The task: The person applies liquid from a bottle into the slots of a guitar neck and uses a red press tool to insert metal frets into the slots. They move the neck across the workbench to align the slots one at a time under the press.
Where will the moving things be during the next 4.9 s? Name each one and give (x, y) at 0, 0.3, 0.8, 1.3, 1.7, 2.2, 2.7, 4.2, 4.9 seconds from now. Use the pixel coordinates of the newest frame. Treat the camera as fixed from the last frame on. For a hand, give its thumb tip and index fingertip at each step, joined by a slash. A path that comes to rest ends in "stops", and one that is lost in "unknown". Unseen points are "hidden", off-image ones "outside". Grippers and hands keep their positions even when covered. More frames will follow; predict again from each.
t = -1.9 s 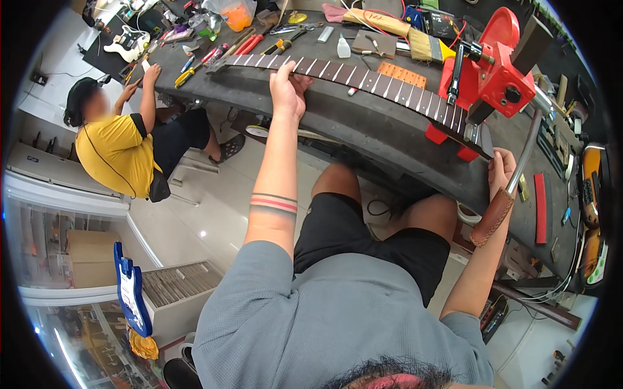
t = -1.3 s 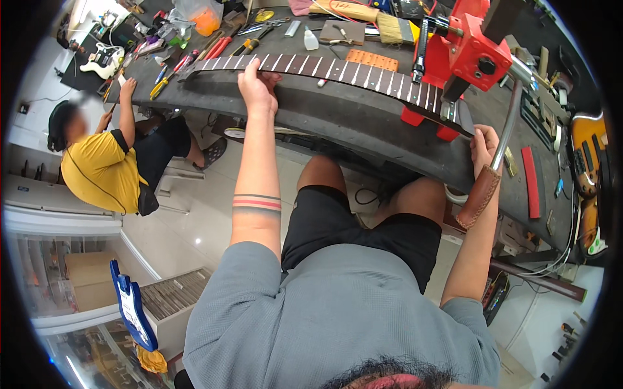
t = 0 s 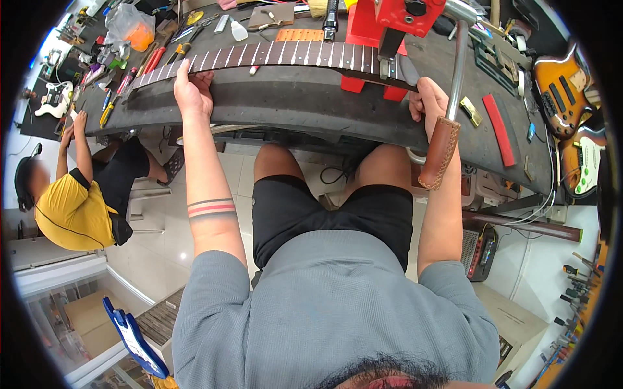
left hand: (185, 60)/(192, 59) (186, 59)/(193, 59) (185, 59)/(192, 61) (185, 60)/(191, 63) (186, 60)/(190, 63) (185, 61)/(191, 63) (186, 60)/(191, 62) (187, 70)/(192, 67) (195, 75)/(202, 71)
right hand: (421, 77)/(419, 98) (424, 78)/(421, 99) (423, 77)/(417, 95) (424, 77)/(421, 95) (422, 79)/(419, 95) (413, 84)/(414, 94) (412, 84)/(413, 91) (414, 85)/(415, 91) (423, 96)/(427, 86)

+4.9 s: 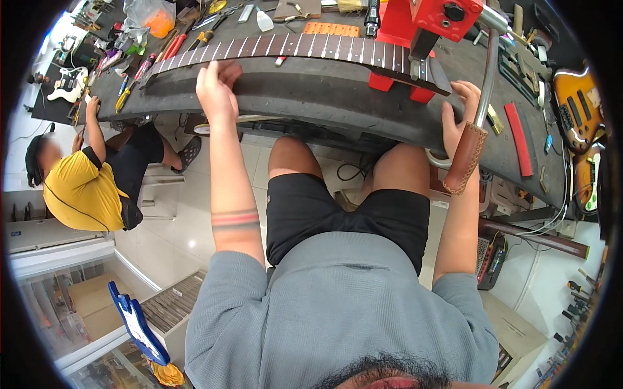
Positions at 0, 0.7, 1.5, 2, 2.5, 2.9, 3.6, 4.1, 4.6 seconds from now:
left hand: (214, 65)/(221, 60) (288, 107)/(286, 86) (286, 106)/(289, 85) (287, 106)/(286, 83) (294, 107)/(291, 81) (293, 108)/(291, 82) (288, 107)/(291, 87) (294, 110)/(295, 90) (294, 114)/(295, 93)
right hand: (446, 98)/(450, 88) (447, 127)/(451, 102) (445, 125)/(456, 100) (446, 126)/(449, 104) (447, 125)/(458, 97) (438, 124)/(447, 104) stops

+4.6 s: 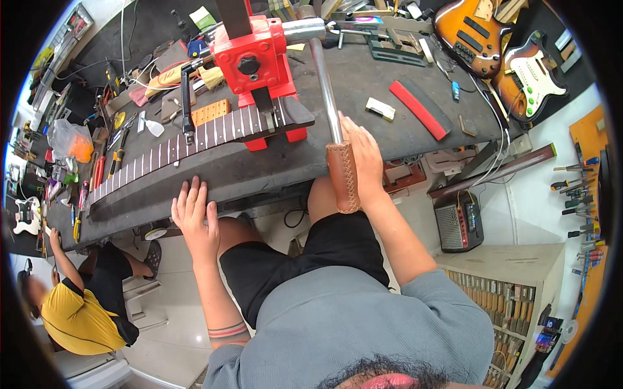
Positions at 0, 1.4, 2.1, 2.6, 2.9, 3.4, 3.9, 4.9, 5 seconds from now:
left hand: (208, 201)/(201, 183) (220, 196)/(204, 178) (225, 200)/(209, 178) (232, 195)/(208, 165) (234, 197)/(235, 178) (234, 199)/(230, 182) (238, 197)/(237, 174) (231, 196)/(223, 173) (229, 195)/(221, 172)
right hand: (335, 151)/(332, 126) (334, 148)/(340, 112) (338, 148)/(338, 114) (335, 147)/(336, 123) (337, 146)/(329, 124) (338, 146)/(332, 123) (340, 143)/(336, 115) (328, 148)/(328, 126) (328, 149)/(330, 121)

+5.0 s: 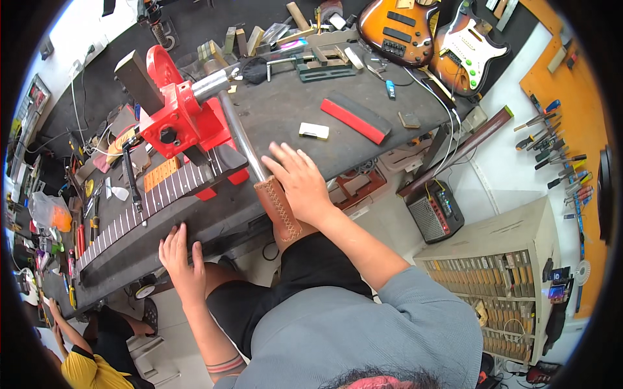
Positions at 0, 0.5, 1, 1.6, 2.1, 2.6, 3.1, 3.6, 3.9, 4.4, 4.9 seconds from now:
left hand: (196, 245)/(183, 225) (197, 249)/(185, 226) (196, 247)/(183, 225) (212, 243)/(197, 220) (209, 249)/(191, 225) (206, 246)/(194, 228) (198, 249)/(185, 229) (196, 252)/(183, 227) (200, 251)/(186, 227) (191, 253)/(178, 231) (196, 253)/(182, 233)
right hand: (272, 182)/(268, 156) (271, 184)/(266, 162) (273, 183)/(269, 154) (283, 176)/(270, 150) (284, 173)/(276, 144) (282, 175)/(270, 152) (273, 179)/(272, 150) (271, 181)/(273, 143) (271, 182)/(268, 160) stops

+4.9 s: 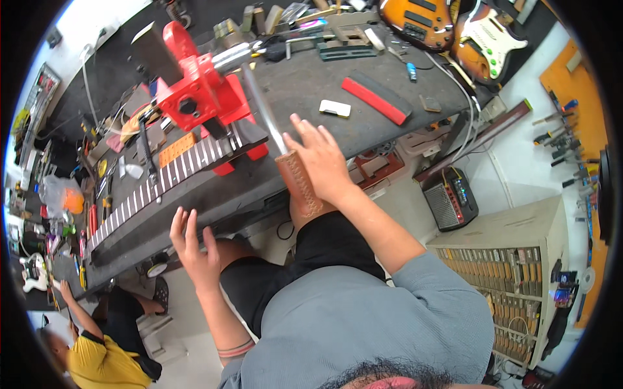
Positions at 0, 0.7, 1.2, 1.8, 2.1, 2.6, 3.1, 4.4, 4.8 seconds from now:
steel press lever with brown leather grip: (281, 147) (281, 147) (281, 147) (281, 147) (281, 147) (281, 147) (281, 147) (281, 147) (280, 133)
left hand: (212, 226)/(199, 206) (214, 228)/(201, 205) (222, 223)/(208, 196) (229, 220)/(207, 190) (229, 216)/(211, 193) (221, 215)/(211, 194) (220, 218)/(210, 191) (209, 219)/(201, 207) (181, 160)/(163, 137)
right hand: (295, 157)/(290, 134) (304, 150)/(292, 130) (304, 149)/(295, 123) (305, 149)/(292, 129) (304, 152)/(291, 131) (302, 154)/(292, 131) (295, 156)/(291, 134) (321, 152)/(308, 132) (291, 185)/(278, 148)

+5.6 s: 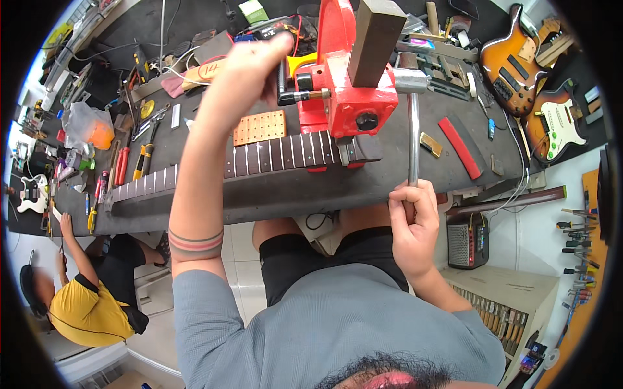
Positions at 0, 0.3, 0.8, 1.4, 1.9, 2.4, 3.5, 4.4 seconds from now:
dark wood guitar neck with frets: (236, 162) (236, 162) (229, 167) (231, 167) (241, 197) (229, 199) (255, 197) hidden
steel press lever with brown leather grip: (414, 165) (414, 168) (483, 143) (398, 88) hidden hidden hidden hidden
black press locking handle: (283, 81) (293, 120) stops
small white glue bottle: (196, 127) (196, 127) (196, 127) (196, 127) (196, 127) hidden (295, 202) (314, 208)
left hand: (286, 43)/(282, 80) (278, 148)/(278, 127) (253, 167)/(294, 138) (245, 172)/(288, 142) (259, 208)/(287, 180) (219, 156)/(206, 133) (303, 207)/(289, 196) (322, 208)/(307, 206)
right hand: (392, 199)/(393, 197) (392, 201)/(393, 198) (503, 165)/(472, 144) (389, 108)/(370, 88) (361, 215)/(362, 172) (351, 209)/(351, 177) (349, 210)/(351, 185) unknown

